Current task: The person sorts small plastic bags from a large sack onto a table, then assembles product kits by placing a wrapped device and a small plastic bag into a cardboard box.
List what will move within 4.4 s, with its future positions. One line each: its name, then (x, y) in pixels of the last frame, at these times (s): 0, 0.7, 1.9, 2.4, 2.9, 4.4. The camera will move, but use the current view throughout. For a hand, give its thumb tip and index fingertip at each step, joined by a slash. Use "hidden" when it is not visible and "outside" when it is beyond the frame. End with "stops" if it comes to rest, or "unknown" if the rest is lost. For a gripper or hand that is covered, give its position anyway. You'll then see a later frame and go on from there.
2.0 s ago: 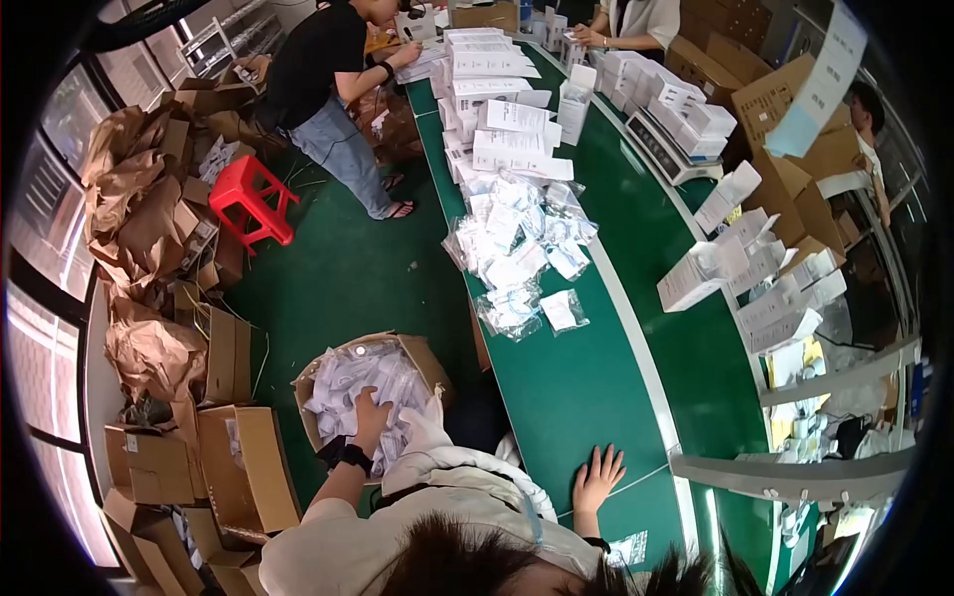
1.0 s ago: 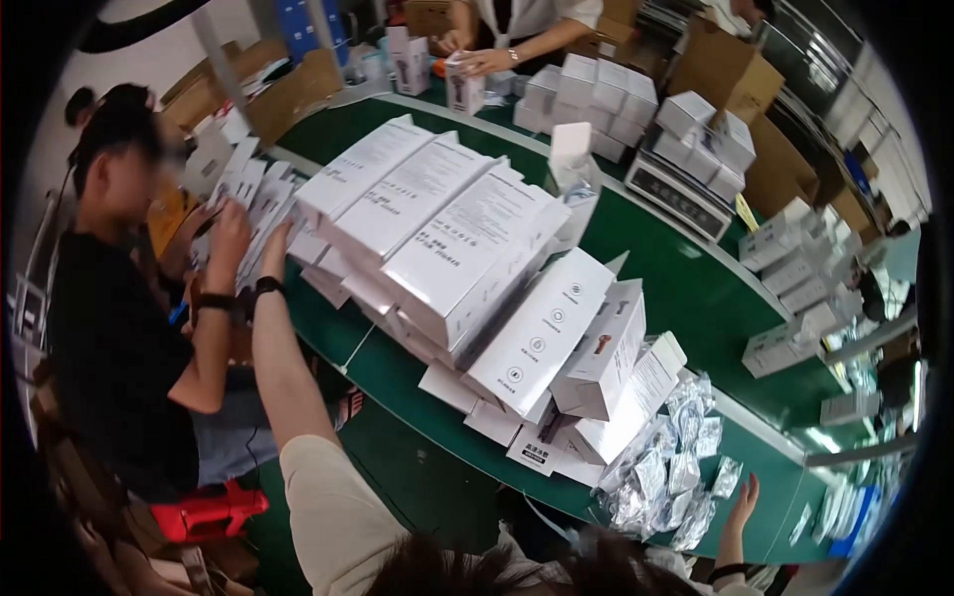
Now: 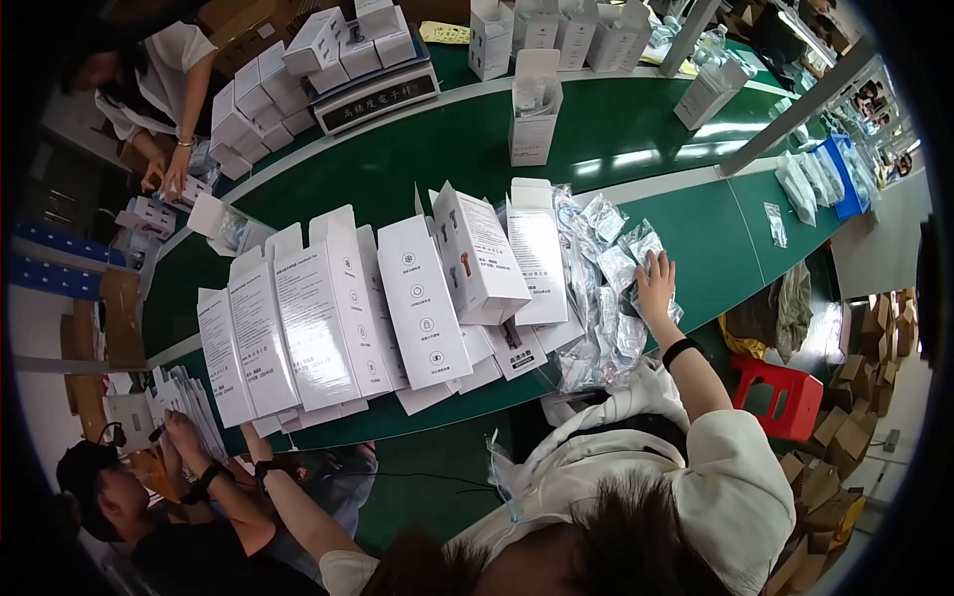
pile of small plastic bags: (608, 291) (604, 304) (625, 277) (633, 269) (619, 269) (673, 246)
left hand: (240, 414)/(244, 404) (267, 417)/(268, 408) (642, 310)/(619, 308) (669, 318)/(640, 305) (654, 315)/(628, 300) (644, 316)/(624, 298)
right hand: (639, 270)/(650, 253) (650, 270)/(664, 253) (669, 324)/(653, 298) (503, 169)/(485, 156) (518, 204)/(489, 211) (718, 215)/(714, 203)

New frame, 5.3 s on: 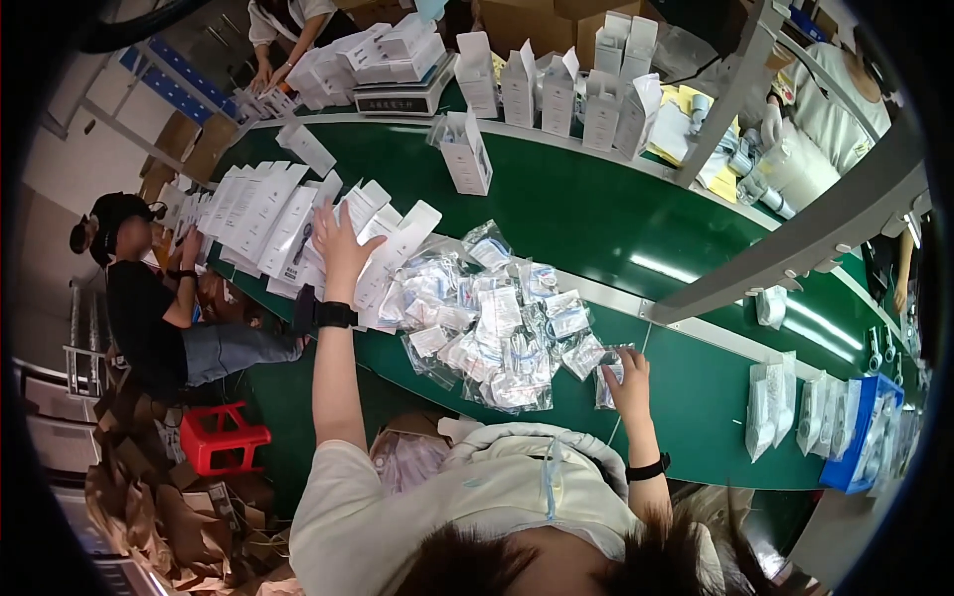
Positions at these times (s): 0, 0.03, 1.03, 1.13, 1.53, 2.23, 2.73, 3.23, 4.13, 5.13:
white product box: (391, 253) (391, 253) (510, 323) (508, 320) (359, 336) (421, 314) (510, 281) (538, 269) (533, 305) (543, 281)
white product box: (346, 226) (347, 222) (397, 217) (397, 217) (394, 221) (372, 237) stops
bubble-wrapped device: (771, 305) (771, 305) (771, 305) (771, 305) (771, 305) (771, 305) (694, 236) (622, 186) (566, 261) hidden
small plastic accessory bag: (583, 355) (583, 355) (583, 355) (583, 355) (583, 355) (583, 355) (583, 355) (583, 355) (583, 355) (546, 293)
left hand: (375, 238)/(345, 204) (378, 243)/(353, 206) (508, 361)/(480, 298) (501, 360)/(470, 290) (367, 358)/(309, 348) (427, 351)/(379, 306) (517, 327)/(488, 273) (539, 321)/(508, 271) (560, 325)/(521, 280) (532, 300)/(525, 297)
right hand: (605, 370)/(619, 349) (600, 368)/(613, 347) (521, 356)/(546, 300) (525, 345)/(539, 297) (382, 212)/(409, 189) (563, 290)/(560, 272) (659, 221)/(676, 203) (635, 180)/(660, 171) (565, 290)/(574, 260) (567, 329)/(565, 322)

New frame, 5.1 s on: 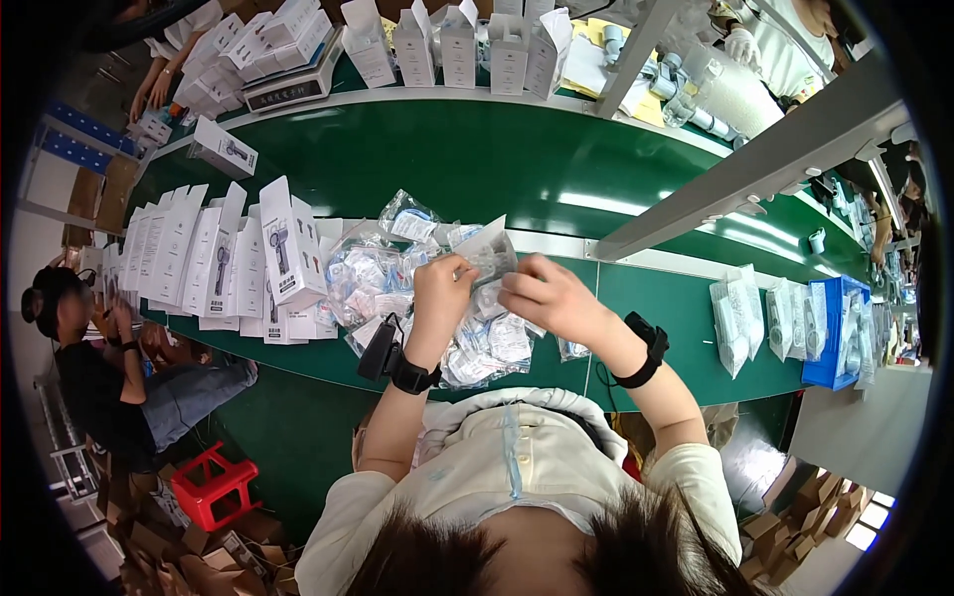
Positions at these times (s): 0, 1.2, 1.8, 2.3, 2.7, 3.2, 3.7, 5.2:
white product box: (486, 256) (306, 133) stops
white product box: (292, 246) (507, 300) (525, 296) (545, 266) (543, 289) (511, 244) (514, 241) (537, 230)
bubble-wrapped device: (729, 323) (729, 323) (716, 316) (623, 285) (609, 274) (525, 262) (519, 249) hidden
small plastic accessory bag: (572, 346) (572, 346) (572, 346) (572, 346) (572, 346) (569, 324) (607, 279) (535, 244)
left hand: (475, 271)/(466, 269) (503, 354)/(472, 281) (538, 337)/(524, 276) (556, 338)/(523, 287) (566, 323)/(535, 287) (530, 276)/(502, 237) (510, 245)/(503, 241) (518, 241)/(512, 238)
right hand: (520, 296)/(516, 290) (542, 331)/(531, 258) (705, 325)/(722, 310) (618, 291)/(674, 269) (600, 272)/(643, 246) (574, 337)/(570, 312) (600, 291)/(603, 284) (535, 284)/(535, 264)

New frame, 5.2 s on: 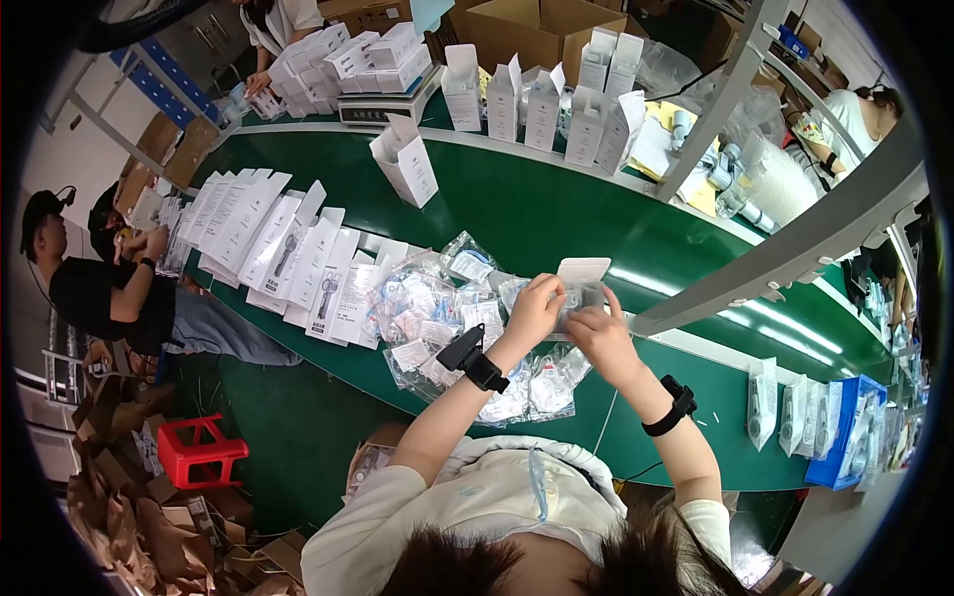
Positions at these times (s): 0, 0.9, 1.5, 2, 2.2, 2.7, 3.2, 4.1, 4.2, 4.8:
white product box: (581, 295) (590, 185) (440, 162) stops
white product box: (292, 243) (282, 249) (613, 389) (610, 354) (607, 348) (594, 328) (504, 285) (554, 305) (557, 307) (558, 312)
bubble-wrapped device: (762, 402) (762, 402) (762, 402) (750, 394) (727, 388) (612, 325) (500, 284) hidden hidden hidden
small plastic accessory bag: (520, 296) (520, 296) (520, 296) (520, 296) (520, 296) (520, 296) (529, 302) (551, 317) (552, 320) hidden
left hand: (564, 299)/(559, 295) (279, 262)/(266, 230) (589, 406)/(587, 324) (579, 393)/(590, 329) (581, 390)/(591, 337) (594, 375)/(572, 337) (516, 331)/(473, 293) (537, 307)/(537, 296) (541, 306)/(542, 296) (468, 291)/(450, 264)
right hand: (571, 340)/(575, 323) (577, 207)/(626, 185) (627, 407)/(619, 369) (738, 408)/(758, 380) (736, 380)/(762, 365) (617, 341)/(644, 317) (538, 307)/(532, 287) (550, 356)/(554, 338) (550, 363)/(555, 344) (565, 339)/(586, 289)

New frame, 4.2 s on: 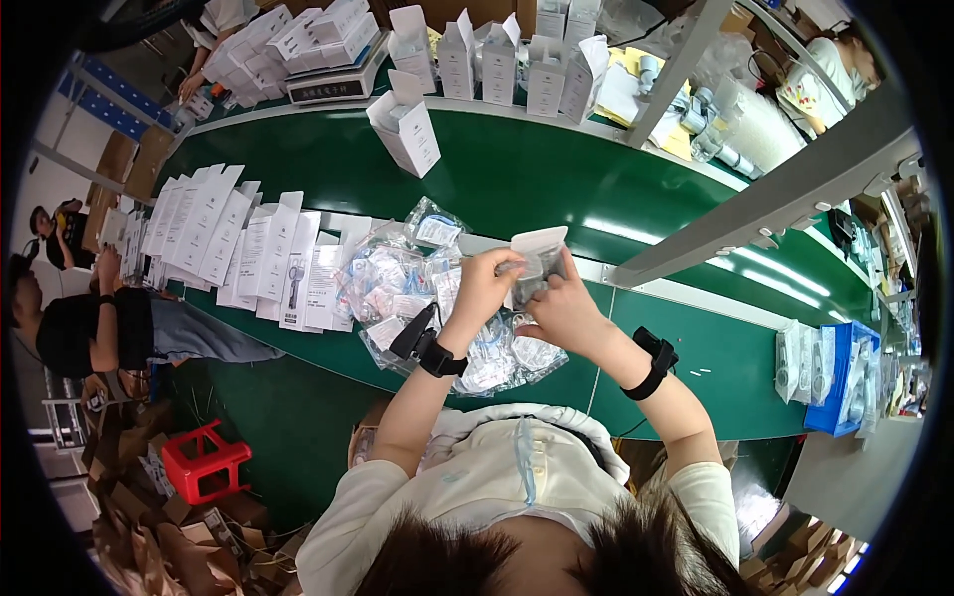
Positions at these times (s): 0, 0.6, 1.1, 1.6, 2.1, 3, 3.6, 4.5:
white product box: (537, 268) (538, 274) (561, 151) (400, 134) stops
white product box: (279, 247) (279, 247) (322, 255) (623, 364) (651, 352) (670, 357) (619, 352) (547, 291)
bubble-wrapped device: (787, 361) (787, 361) (787, 361) (787, 361) (787, 361) (773, 358) (688, 352) (662, 356)
bubble-wrapped device: (805, 364) (805, 364) (805, 364) (805, 364) (805, 364) (789, 362) (706, 370) (704, 368)
bubble-wrapped device: (823, 364) (823, 364) (823, 364) (823, 364) (824, 366) (809, 370) (744, 364) (740, 365)
left hand: (520, 269)/(519, 259) (440, 260)/(418, 234) (321, 296)/(285, 250) (575, 398)/(577, 321) (633, 395)/(626, 310) (658, 391)/(646, 310) (598, 402)/(602, 325) (542, 334)/(520, 294)
right hand: (534, 329)/(537, 308) (548, 302)/(565, 247) (562, 166)/(601, 143) (644, 383)/(637, 330) (815, 361)/(830, 369) (799, 370)/(809, 353) (723, 379)/(735, 344) (666, 336)/(707, 306)

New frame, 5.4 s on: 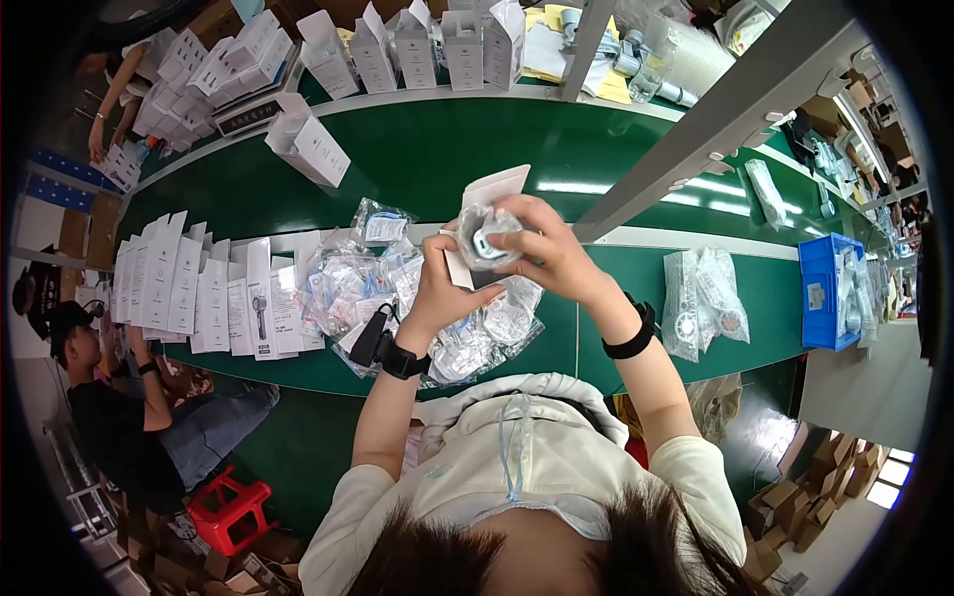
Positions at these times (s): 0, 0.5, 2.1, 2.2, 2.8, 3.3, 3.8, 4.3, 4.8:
white product box: (481, 226) (468, 217) (472, 225) (461, 227) (468, 112) stops
white product box: (261, 301) (261, 301) (261, 301) (254, 296) (250, 257) (516, 300) (489, 289) (539, 266) (479, 230)
bubble-wrapped device: (486, 235) (469, 225) hidden hidden hidden hidden hidden hidden hidden
bubble-wrapped device: (766, 194) (766, 194) (766, 194) (766, 194) (766, 194) (766, 194) (713, 223) (617, 273) (465, 223)
small plastic accessory bag: (510, 319) (502, 324) (471, 233) (465, 234) hidden hidden hidden hidden hidden
left hand: (498, 288)/(453, 247) (478, 257)/(441, 221) (324, 258)/(304, 241) (285, 269)/(266, 252) (269, 295)/(221, 284) (506, 348)/(479, 278) (503, 336)/(461, 279) (545, 318)/(510, 276) (507, 265)/(452, 240)
right hand: (508, 260)/(504, 230) (510, 334)/(495, 303) (490, 256)/(496, 202) (476, 257)/(487, 191) (465, 195)/(513, 134) (644, 253)/(640, 229) (685, 189)/(692, 169) (656, 261)/(699, 242) (530, 280)/(544, 241)

